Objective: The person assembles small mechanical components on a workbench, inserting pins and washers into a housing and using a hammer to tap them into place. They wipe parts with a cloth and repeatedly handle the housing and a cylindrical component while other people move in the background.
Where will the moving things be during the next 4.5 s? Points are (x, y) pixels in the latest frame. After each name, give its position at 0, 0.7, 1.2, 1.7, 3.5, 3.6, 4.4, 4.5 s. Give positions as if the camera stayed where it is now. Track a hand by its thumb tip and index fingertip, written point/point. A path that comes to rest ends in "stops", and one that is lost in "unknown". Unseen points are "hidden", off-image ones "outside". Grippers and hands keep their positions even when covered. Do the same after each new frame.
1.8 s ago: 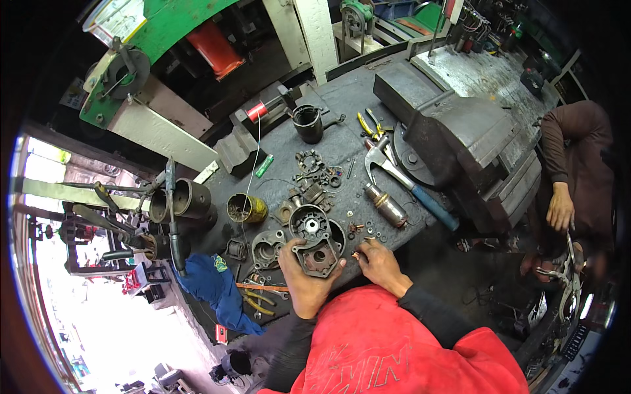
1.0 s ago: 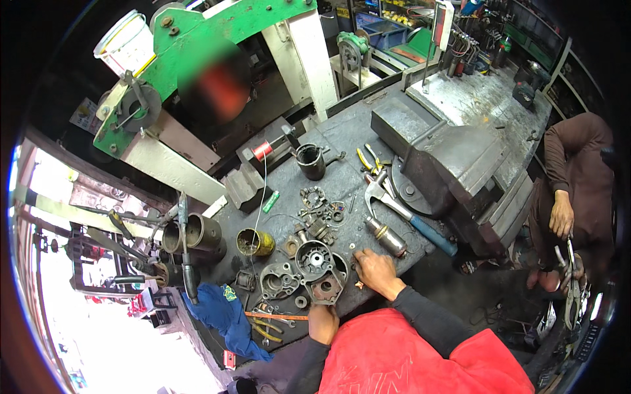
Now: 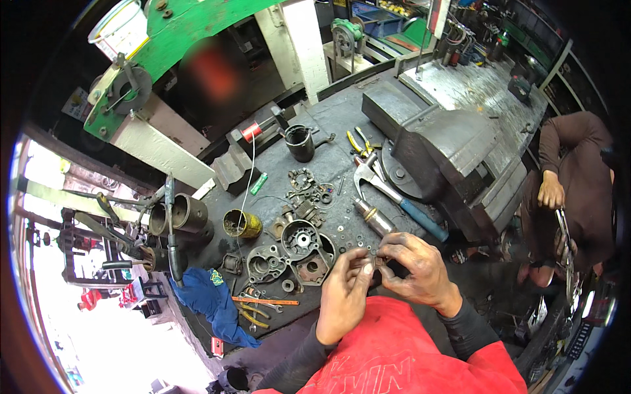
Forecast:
copper terminal bolt: (374, 258) (397, 265) (397, 266) (394, 269) hidden hidden hidden hidden
small dark square insulator: (376, 260) (392, 265) (391, 267) (394, 270) hidden hidden hidden hidden
left hand: (367, 265)/(364, 251) (387, 272)/(387, 255) (386, 274)/(384, 254) (390, 279)/(385, 262) (394, 251)/(386, 244) (394, 250)/(385, 242) (356, 265)/(334, 250) (354, 263)/(325, 247)
right hand: (383, 269)/(381, 252) (398, 275)/(398, 256) (397, 274)/(396, 257) (399, 274)/(400, 264) (401, 242)/(396, 230) (399, 241)/(394, 228) (357, 248)/(352, 222) (354, 248)/(350, 220)

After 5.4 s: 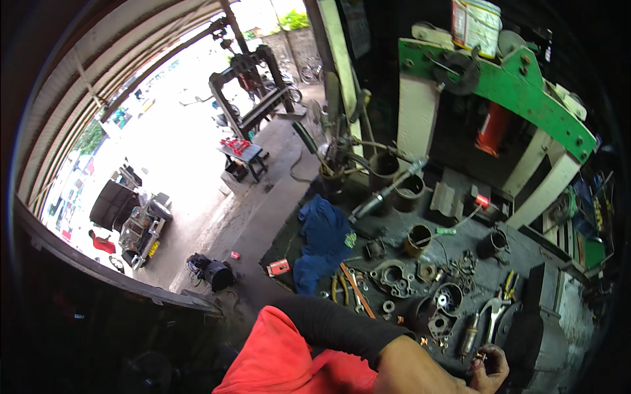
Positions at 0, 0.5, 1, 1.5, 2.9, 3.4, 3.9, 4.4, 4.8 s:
copper terminal bolt: (481, 357) (475, 358) (472, 356) hidden (381, 341) (368, 340) (398, 342) (414, 357) (387, 330)
small dark square insulator: hidden hidden hidden hidden (448, 347) (455, 333) (463, 317) (463, 317) hidden
left hand: outside outside outside outside/(469, 393) (378, 343)/(375, 339) (364, 342)/(362, 339) (391, 346)/(392, 337) (401, 361)/(411, 343) (307, 266)/(303, 257)
right hand: (476, 358)/(485, 346) (471, 360)/(478, 348) (467, 362)/(476, 350) (476, 365)/(484, 355) (441, 346)/(449, 341) (450, 321)/(454, 312) (449, 357)/(458, 346) (416, 364)/(421, 357) (393, 336)/(396, 328)

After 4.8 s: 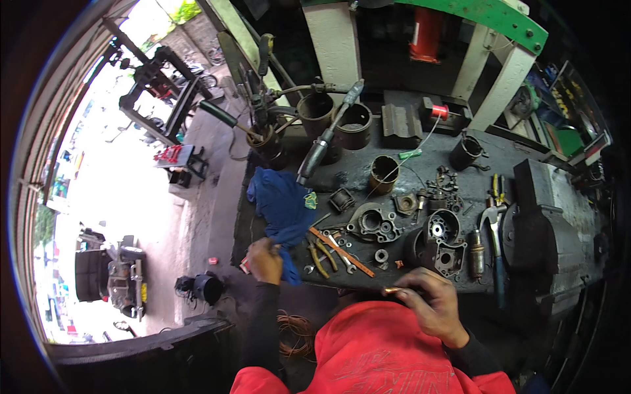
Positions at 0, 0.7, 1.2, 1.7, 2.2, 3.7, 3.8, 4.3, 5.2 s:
copper terminal bolt: (391, 290) hidden hidden hidden (292, 235) hidden hidden hidden (278, 229)
blue cloth: (281, 212) (274, 213) (276, 211) (278, 220) (273, 220) (271, 230) stops
left hand: (279, 247)/(271, 239) (273, 239)/(273, 240) (277, 231)/(286, 233) (285, 231)/(293, 224) (263, 225)/(271, 219) (262, 230)/(262, 234) (259, 228)/(260, 232) (261, 228)/(265, 223) (263, 229)/(268, 222)
right hand: (401, 294)/(401, 284) (284, 249)/(284, 240) (288, 239)/(291, 233) (300, 233)/(300, 232) (295, 237)/(294, 236) (275, 214)/(276, 217) (271, 219)/(272, 217) (271, 216)/(270, 225) (277, 230)/(276, 228)

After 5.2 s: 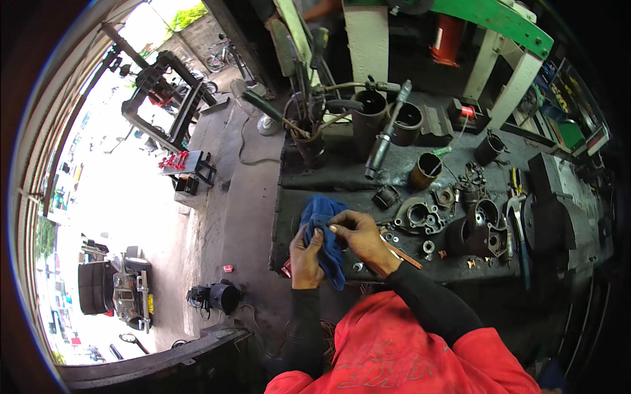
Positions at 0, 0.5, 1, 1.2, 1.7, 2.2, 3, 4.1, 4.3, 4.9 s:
copper terminal bolt: (330, 227) (365, 264) (468, 294) (468, 291) (443, 283) (430, 277) (457, 279) (465, 284) (463, 285) (451, 280)
bent copper contact plate: (484, 260) (484, 260) (484, 260) (484, 260) (484, 260) (484, 260) (472, 274) (480, 282) (479, 282) (462, 279)
blue cloth: (323, 230) (307, 223) (320, 227) stops
left hand: (313, 228)/(317, 221) (283, 207)/(273, 199) (440, 289)/(439, 279) (466, 291)/(464, 283) (441, 284)/(439, 280) (427, 279)/(426, 276) (452, 279)/(450, 279) (463, 284)/(465, 278) (462, 286)/(464, 280) (444, 281)/(446, 275)
right hand: (330, 228)/(328, 226) (371, 265)/(369, 262) (470, 296)/(470, 294) (471, 293)/(470, 290) (476, 254)/(477, 249) (472, 264)/(476, 259) (463, 280)/(463, 278) (474, 289)/(474, 280) (473, 290)/(472, 282) (487, 248)/(487, 246)

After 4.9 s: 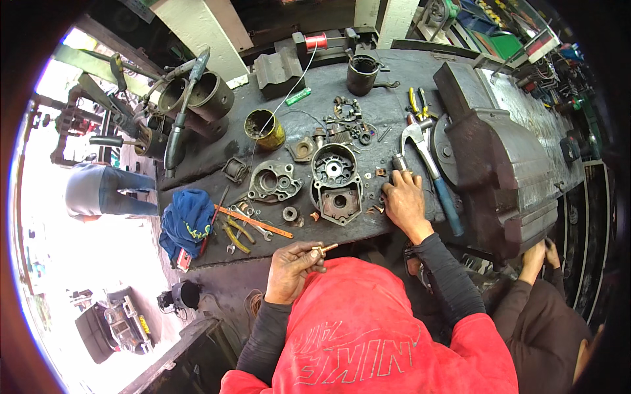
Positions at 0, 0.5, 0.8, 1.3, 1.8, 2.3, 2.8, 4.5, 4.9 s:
copper terminal bolt: (326, 248) (343, 245) (351, 243) (341, 242) (334, 242) (345, 248) (351, 252) (352, 263) (354, 259)
bent copper contact plate: (321, 252) (337, 247) (347, 244) (336, 244) (328, 244) (336, 249) (342, 252) (349, 264) (351, 261)
small dark square insulator: (381, 171) (381, 171) (381, 171) (381, 171) (381, 172) (382, 223) (369, 253) (354, 265) (356, 261)
left hand: (313, 252)/(319, 243) (330, 248)/(335, 240) (341, 243)/(344, 238) (331, 246)/(333, 238) (323, 246)/(326, 238) (329, 250)/(335, 240) (331, 251)/(341, 242) (341, 262)/(350, 250) (348, 259)/(353, 250)
right hand: (387, 194)/(388, 192) (369, 233)/(368, 224) (363, 244)/(358, 233) (381, 196)/(381, 187) (389, 177)/(392, 174) (385, 232)/(389, 229) (377, 253)/(373, 240) (360, 275)/(362, 260) (364, 268)/(362, 254)

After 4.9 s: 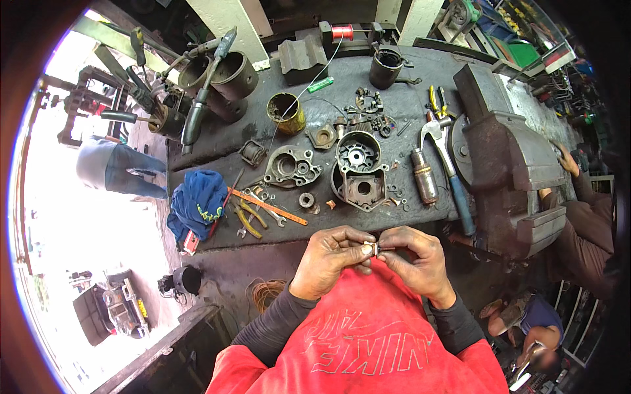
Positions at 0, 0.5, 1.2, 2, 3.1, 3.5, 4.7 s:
gray metal starter housing: (361, 169) (361, 169) (361, 169) (362, 167) (360, 166) (361, 166) (373, 184)
copper terminal bolt: (373, 248) (384, 197) (368, 186) (365, 190) (385, 191) (387, 190) (361, 219)
bent copper contact plate: (371, 249) (376, 197) (368, 193) (359, 190) hidden hidden hidden
small dark square insulator: (377, 249) (385, 197) hidden hidden hidden hidden hidden
left hand: (366, 247)/(371, 239) (360, 202)/(358, 184) (365, 199)/(358, 189) (364, 201)/(354, 195) (374, 198)/(369, 189) (375, 192)/(368, 187) (355, 222)/(360, 197)
right hand: (381, 258)/(381, 244) (393, 208)/(395, 195) (382, 197)/(376, 181) (382, 199)/(376, 188) (389, 196)/(387, 187) (390, 195)/(387, 187) (426, 134)/(425, 133)

